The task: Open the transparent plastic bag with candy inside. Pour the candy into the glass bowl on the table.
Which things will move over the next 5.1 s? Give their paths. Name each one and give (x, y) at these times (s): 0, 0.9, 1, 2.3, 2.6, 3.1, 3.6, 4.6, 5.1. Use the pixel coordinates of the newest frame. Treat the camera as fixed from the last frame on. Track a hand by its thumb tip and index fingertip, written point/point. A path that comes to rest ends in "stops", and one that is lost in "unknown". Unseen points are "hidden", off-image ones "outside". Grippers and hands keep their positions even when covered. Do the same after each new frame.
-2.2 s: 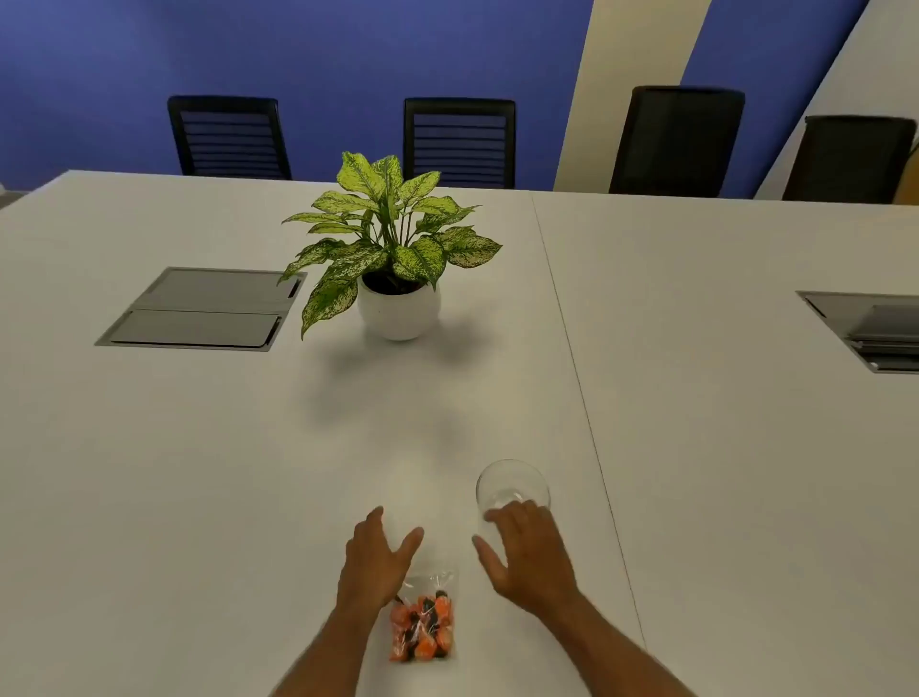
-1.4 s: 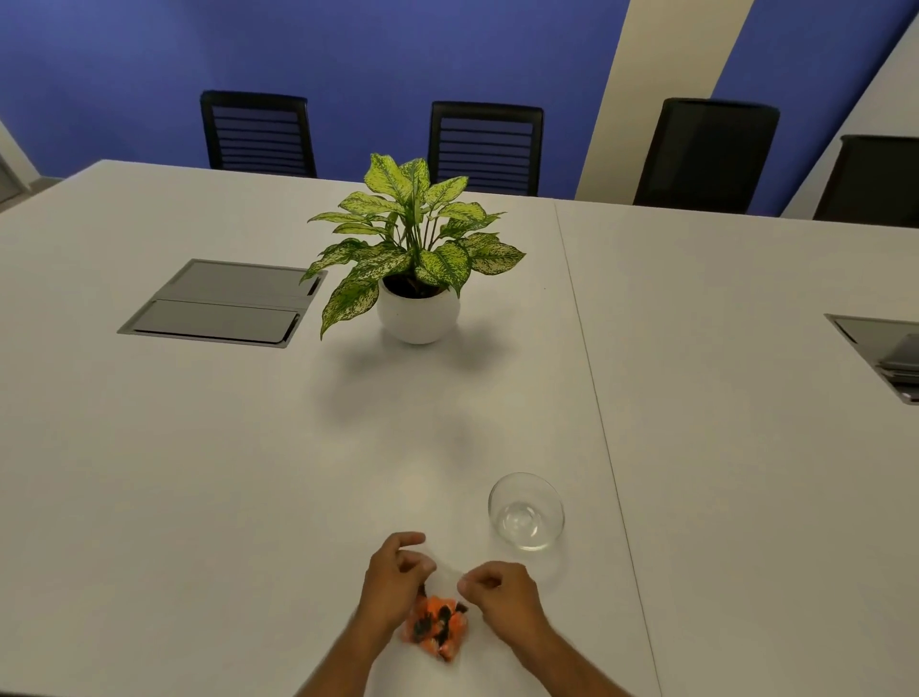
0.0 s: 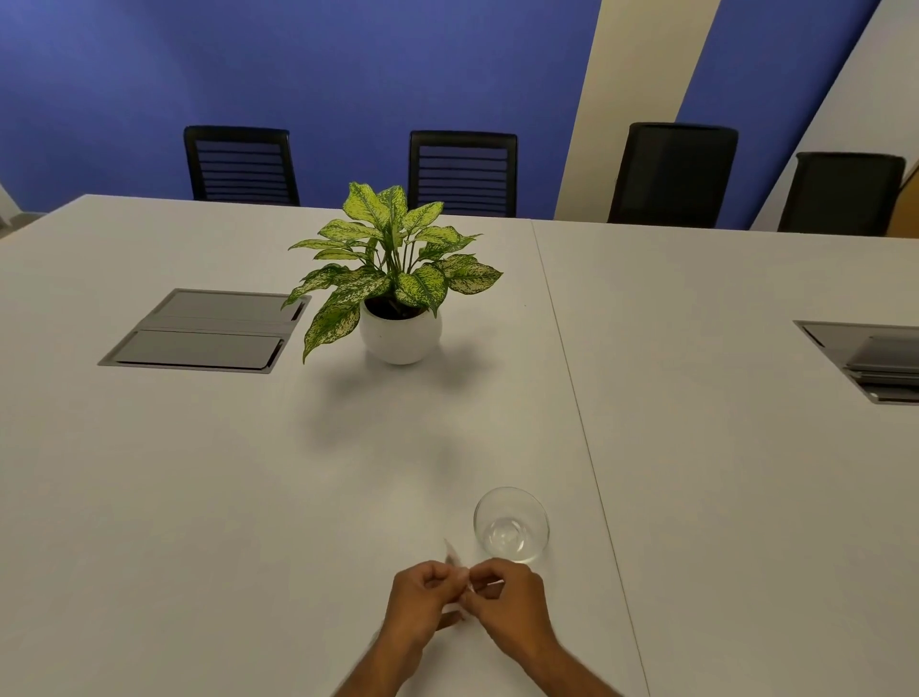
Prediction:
transparent plastic bag: (459, 572) (465, 600) (466, 601) (483, 546) (522, 531) (538, 507) (543, 489) (514, 487) (523, 465)
orange and black candies: (466, 577) (466, 614) (467, 615) (476, 542) (521, 525) (540, 513) (556, 497) (502, 529) (502, 529)
left hand: (464, 571)/(467, 582) (460, 581)/(460, 592) (462, 582)/(458, 594) (468, 513)/(480, 517) (506, 493)/(523, 493) (461, 498)/(452, 487) (468, 542)/(444, 509) (472, 544)/(445, 508) (457, 493)/(433, 477)
right hand: (460, 597)/(463, 584) (474, 580)/(466, 587) (474, 582)/(466, 590) (506, 515)/(488, 534) (519, 489)/(480, 499) (554, 477)/(538, 480) (573, 464)/(563, 465) (502, 482)/(503, 476) (561, 436)/(549, 443)

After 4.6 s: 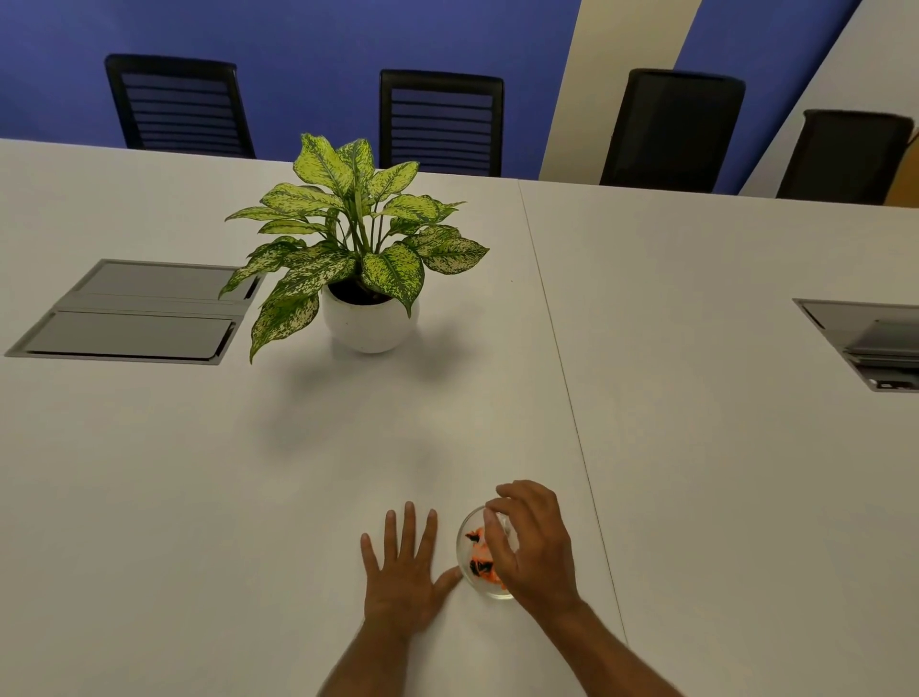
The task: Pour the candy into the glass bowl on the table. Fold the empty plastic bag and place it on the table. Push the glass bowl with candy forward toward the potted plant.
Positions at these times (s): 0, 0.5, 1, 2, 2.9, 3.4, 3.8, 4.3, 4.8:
transparent plastic bag: (505, 529) (517, 500) (501, 499) (481, 544) (429, 562) (392, 593) stops
left hand: (455, 565)/(424, 521) (437, 523)/(409, 496) (472, 509)/(472, 509) (458, 546)/(456, 537) (398, 606)/(401, 520) (370, 635)/(362, 539) (369, 632)/(359, 539) (411, 559)/(386, 513) (472, 528)/(465, 520)
right hand: (490, 515)/(492, 505) (560, 461)/(546, 468) (532, 496)/(510, 500) (497, 565)/(496, 526) (453, 605)/(456, 533) (413, 623)/(418, 567) (415, 626)/(416, 559) (464, 516)/(470, 499) (547, 525)/(532, 530)

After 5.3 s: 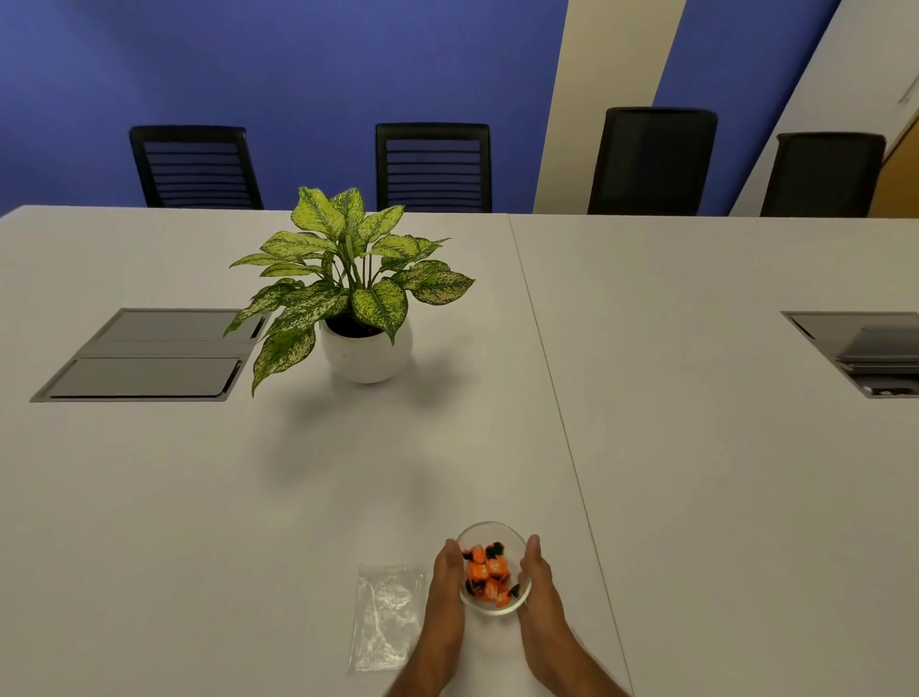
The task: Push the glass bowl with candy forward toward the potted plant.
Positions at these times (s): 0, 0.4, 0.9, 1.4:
orange and black candies: (490, 573) (499, 493) (502, 373) (498, 356)
glass bowl: (492, 568) (503, 487) (504, 370) (500, 354)
left hand: (457, 535)/(477, 545) (467, 456)/(483, 467) (470, 341)/(488, 358) (472, 332)/(491, 348)
right hand: (531, 536)/(516, 546) (539, 463)/(529, 471) (534, 349)/(530, 361) (526, 333)/(522, 349)

